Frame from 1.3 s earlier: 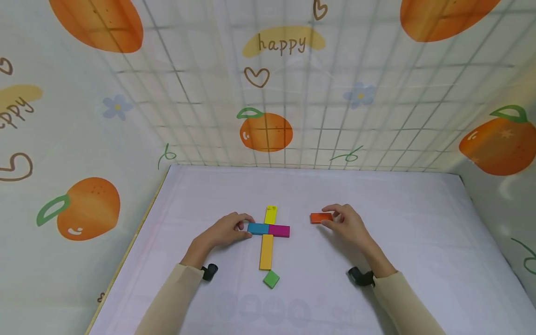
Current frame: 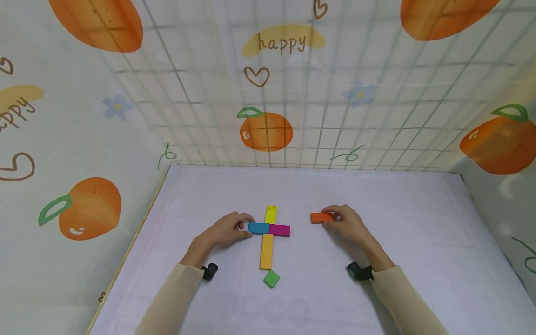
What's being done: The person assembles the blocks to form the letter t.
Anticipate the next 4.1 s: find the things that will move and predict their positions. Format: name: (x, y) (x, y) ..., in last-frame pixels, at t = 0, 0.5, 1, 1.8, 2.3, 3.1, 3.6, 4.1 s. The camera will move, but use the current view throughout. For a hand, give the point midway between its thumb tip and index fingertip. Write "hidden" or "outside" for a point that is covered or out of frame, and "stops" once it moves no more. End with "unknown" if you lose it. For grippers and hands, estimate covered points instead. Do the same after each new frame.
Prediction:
orange rectangular block: (322, 218) (322, 220) (319, 229) (313, 244) (309, 254) (297, 273) (294, 282) (293, 283)
right hand: (321, 218) (322, 222) (319, 230) (313, 246) (308, 256) (297, 274) (293, 282) (293, 284)

